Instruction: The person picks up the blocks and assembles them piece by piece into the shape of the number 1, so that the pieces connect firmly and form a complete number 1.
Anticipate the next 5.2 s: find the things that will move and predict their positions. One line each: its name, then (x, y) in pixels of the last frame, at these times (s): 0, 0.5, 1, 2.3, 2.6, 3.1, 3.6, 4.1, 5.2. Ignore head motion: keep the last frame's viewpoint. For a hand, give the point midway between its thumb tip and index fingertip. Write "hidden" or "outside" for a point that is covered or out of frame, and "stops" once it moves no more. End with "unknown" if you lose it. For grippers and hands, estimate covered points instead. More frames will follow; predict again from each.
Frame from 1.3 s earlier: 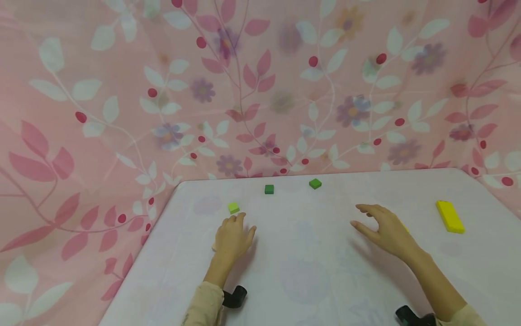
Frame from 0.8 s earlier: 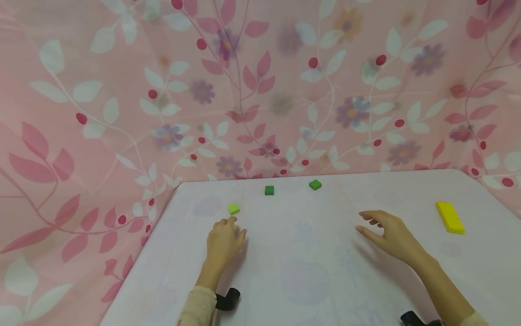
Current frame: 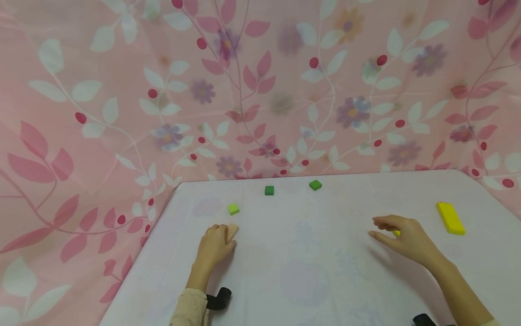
long natural wood block: (230, 233) (230, 233) (230, 233) hidden (227, 238) (230, 241) (234, 241) stops
right hand: (372, 230) (381, 229) (386, 229) (404, 227) (403, 228) (397, 229) stops

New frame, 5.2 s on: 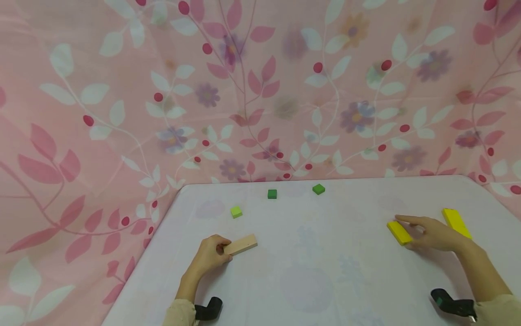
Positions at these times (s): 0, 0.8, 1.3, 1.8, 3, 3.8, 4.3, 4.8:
long natural wood block: (240, 244) (243, 245) (255, 243) (263, 242) (276, 242) (290, 243) (301, 250) (309, 253)
left hand: (229, 253) (231, 252) (242, 250) (251, 248) (264, 247) (277, 248) (288, 254) (296, 258)

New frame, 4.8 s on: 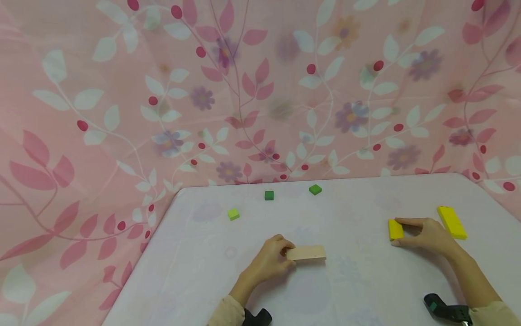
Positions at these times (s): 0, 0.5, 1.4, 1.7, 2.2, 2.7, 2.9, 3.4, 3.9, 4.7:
long natural wood block: (305, 254) (310, 258) (315, 262) stops
left hand: (293, 258) (297, 261) (302, 264) stops

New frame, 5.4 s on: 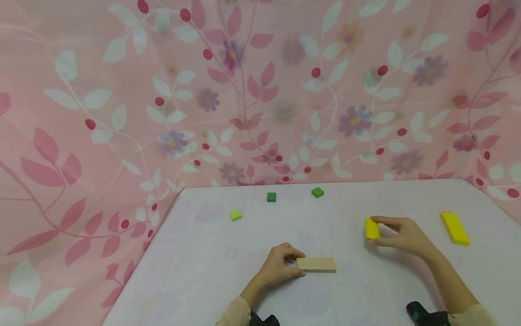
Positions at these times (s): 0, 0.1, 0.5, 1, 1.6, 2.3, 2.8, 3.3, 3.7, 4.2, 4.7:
shorter yellow rectangular block: (372, 229) (369, 229) (360, 230) (348, 231) (334, 233) (322, 237) (317, 241) (314, 243) stops
right hand: (372, 230) (369, 230) (359, 231) (348, 233) (333, 235) (321, 238) (314, 242) (313, 245) stops

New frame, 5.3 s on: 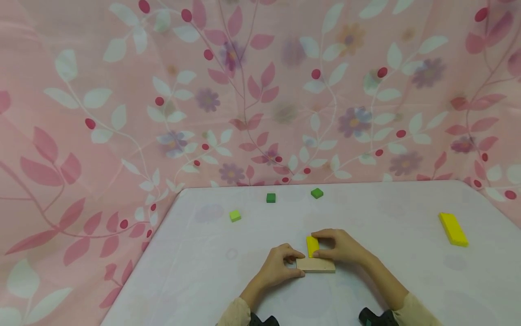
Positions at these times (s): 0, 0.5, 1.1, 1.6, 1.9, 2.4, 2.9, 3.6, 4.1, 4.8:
right hand: (312, 247) (314, 247) (314, 248) (314, 247) (314, 247) (317, 247) (326, 246) (348, 246) (366, 244) (400, 238)

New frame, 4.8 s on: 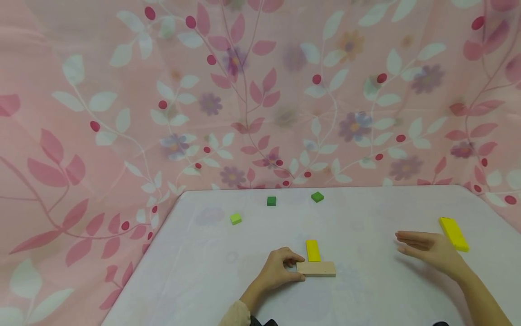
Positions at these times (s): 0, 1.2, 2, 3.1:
right hand: (400, 241) (436, 239) (446, 234) (459, 228)

